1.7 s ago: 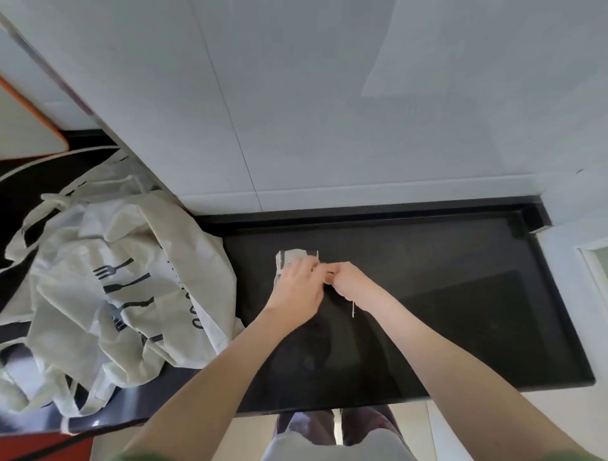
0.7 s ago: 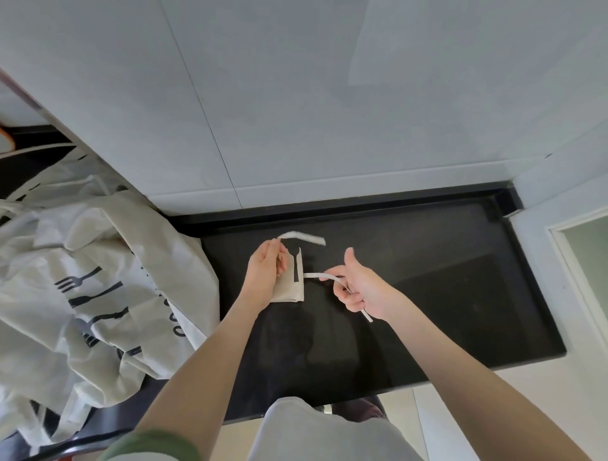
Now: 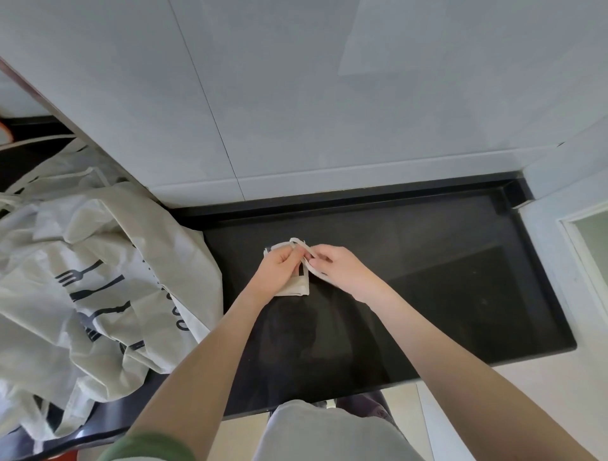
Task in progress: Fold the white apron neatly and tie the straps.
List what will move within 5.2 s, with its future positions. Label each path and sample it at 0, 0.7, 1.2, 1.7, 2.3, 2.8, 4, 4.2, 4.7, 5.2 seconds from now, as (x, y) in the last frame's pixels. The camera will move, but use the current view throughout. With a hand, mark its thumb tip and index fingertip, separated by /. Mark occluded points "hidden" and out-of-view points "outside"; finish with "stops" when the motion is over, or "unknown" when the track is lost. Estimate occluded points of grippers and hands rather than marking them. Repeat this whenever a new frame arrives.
small folded white apron: (290, 272) (293, 274) (293, 273) (302, 277) (313, 285) (323, 283) stops
left hand: (299, 246)/(304, 266) (292, 245)/(300, 251) (298, 249)/(306, 256) (292, 247)/(308, 264) (292, 246)/(307, 264) (312, 252)/(314, 249) (318, 257)/(332, 272) (325, 260)/(331, 277) (327, 261)/(336, 279) (337, 268)/(339, 284)
right hand: (312, 256)/(302, 259) (302, 256)/(310, 272) (306, 246)/(301, 252) (340, 248)/(341, 251) (313, 273)/(313, 268) (321, 266)/(323, 274) (341, 265)/(341, 273) (358, 274)/(349, 282) (344, 267)/(340, 277) (336, 271)/(330, 261)

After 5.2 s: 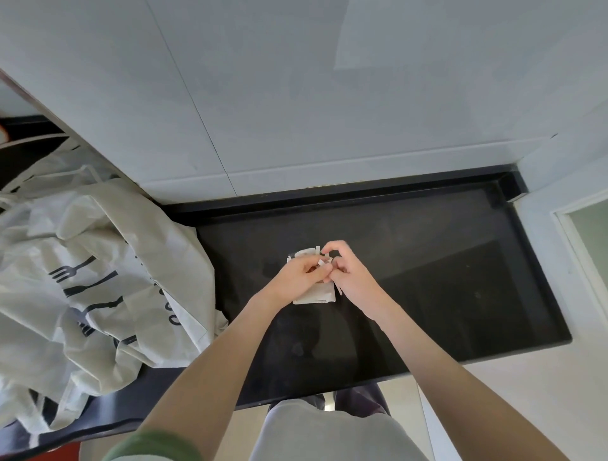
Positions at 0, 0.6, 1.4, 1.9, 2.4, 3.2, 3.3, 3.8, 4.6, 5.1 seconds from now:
small folded white apron: (313, 279) (313, 280) (309, 283) (311, 280) (317, 282) (319, 280) (319, 279) (313, 259) (327, 201) outside
left hand: (328, 263)/(331, 279) (314, 254)/(321, 254) (323, 262)/(323, 264) (300, 280)/(303, 274) (325, 259)/(322, 252) (314, 264)/(316, 267) (309, 263)/(311, 268) (311, 255)/(300, 246) (318, 201)/(328, 198) outside
right hand: (327, 266)/(321, 255) (323, 264)/(318, 265) (332, 267)/(327, 276) (334, 260)/(325, 273) (329, 264)/(326, 267) (334, 259)/(328, 260) (338, 259)/(333, 257) (337, 239)/(329, 239) (333, 197)/(344, 203) outside

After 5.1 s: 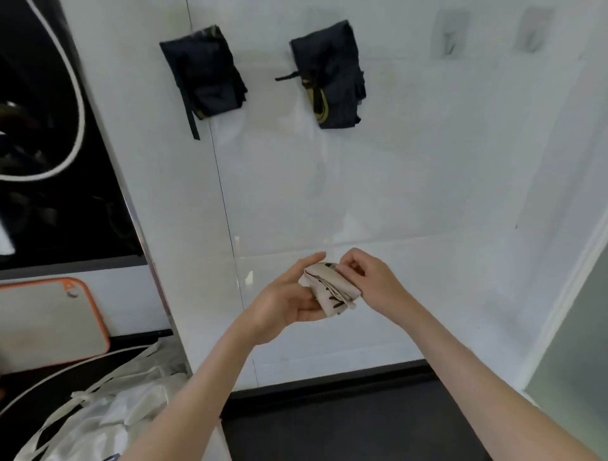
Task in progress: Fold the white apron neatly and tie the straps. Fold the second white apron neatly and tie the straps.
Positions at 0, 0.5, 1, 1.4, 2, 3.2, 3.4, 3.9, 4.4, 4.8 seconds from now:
small folded white apron: (332, 288) (386, 199) (378, 176) (428, 132) (473, 125) (447, 79) (450, 79) (454, 79) hidden hidden
white apron with utensil print: (128, 428) (128, 428) (128, 428) (128, 428) (128, 428) (128, 428) (128, 428) (128, 428) (128, 428) outside
left hand: (315, 286)/(327, 258) (369, 179)/(364, 186) (368, 144)/(359, 164) (392, 113)/(419, 121) (459, 87)/(450, 80) (441, 80)/(437, 97) (447, 80)/(441, 100) (409, 171)/(409, 178) (215, 379)/(221, 385) (121, 434)/(130, 433)
right hand: (337, 263)/(341, 275) (377, 172)/(360, 179) (425, 157)/(421, 139) (425, 153)/(431, 109) (483, 112)/(469, 102) (454, 103)/(447, 103) (453, 113)/(442, 109) (413, 162)/(413, 175) (228, 366)/(233, 372) (190, 448)/(206, 432)

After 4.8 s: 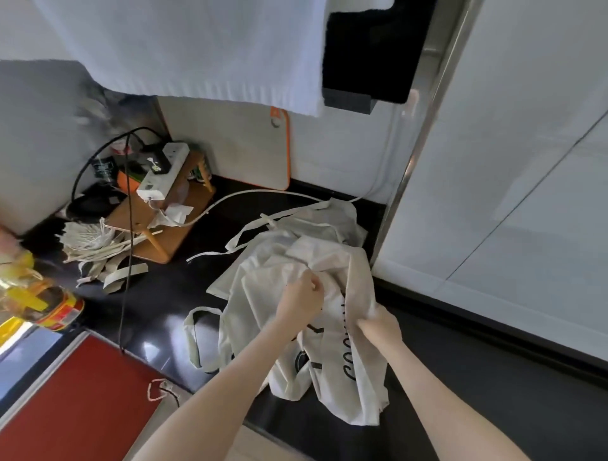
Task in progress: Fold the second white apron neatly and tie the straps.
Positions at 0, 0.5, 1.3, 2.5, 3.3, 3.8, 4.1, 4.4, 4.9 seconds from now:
white apron with utensil print: (309, 328) (387, 359) hidden hidden outside outside outside outside outside
left hand: (315, 283)/(319, 285) (372, 281)/(412, 246) outside outside outside outside outside outside outside
right hand: (356, 319)/(367, 311) (451, 288)/(447, 296) outside outside outside outside outside outside outside

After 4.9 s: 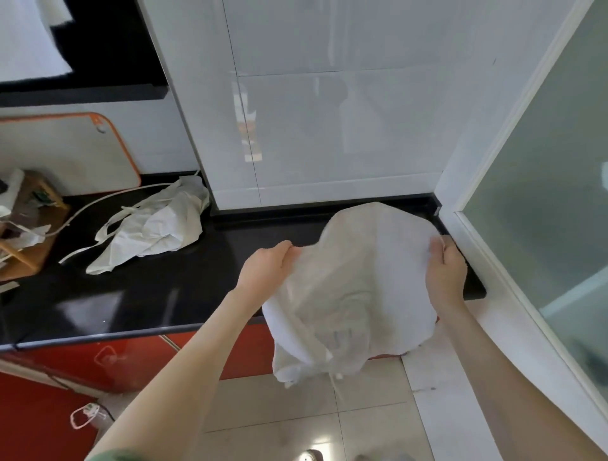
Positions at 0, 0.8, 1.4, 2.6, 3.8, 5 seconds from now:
white apron with utensil print: (353, 290) (360, 323) (312, 304) (335, 272) (295, 265) (269, 269)
left hand: (286, 250)/(284, 262) (346, 240)/(349, 230) (313, 181)/(319, 197) (221, 207)/(218, 218) (198, 213)/(200, 227) (248, 231)/(218, 213)
right hand: (435, 240)/(427, 255) (363, 274)/(367, 258) (320, 311)/(321, 298) (403, 219)/(400, 214) (388, 201)/(384, 201) (306, 231)/(308, 219)

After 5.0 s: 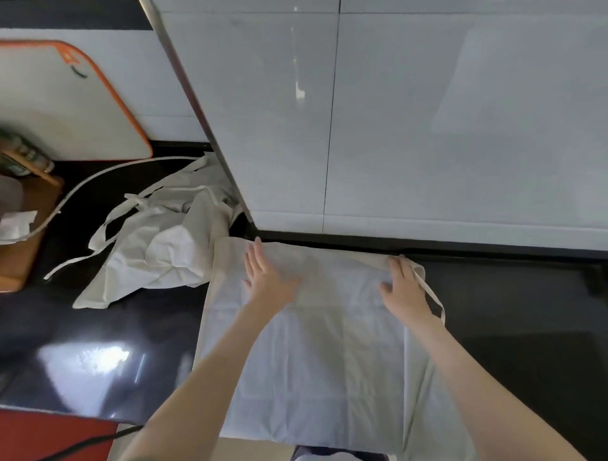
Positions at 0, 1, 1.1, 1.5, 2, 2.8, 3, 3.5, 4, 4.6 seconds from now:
white apron with utensil print: (323, 347) (310, 338) (314, 340) (328, 346) (345, 349) (359, 355) (359, 352) (358, 355) (367, 352) (366, 349)
left hand: (297, 278)/(255, 241) (396, 366)/(384, 292) (397, 363)/(388, 294) (406, 392)/(408, 321) (443, 357)/(424, 315) (500, 377)/(464, 322) (498, 373)/(466, 322) (484, 373)/(469, 324) (493, 376)/(469, 331) (527, 443)/(524, 396)
right hand: (385, 282)/(389, 258) (423, 382)/(450, 357) (439, 389)/(459, 382) (483, 375)/(512, 390) (557, 347)/(565, 350) (550, 410)/(551, 417) (557, 422)/(566, 406) outside (529, 409)/(536, 379) outside

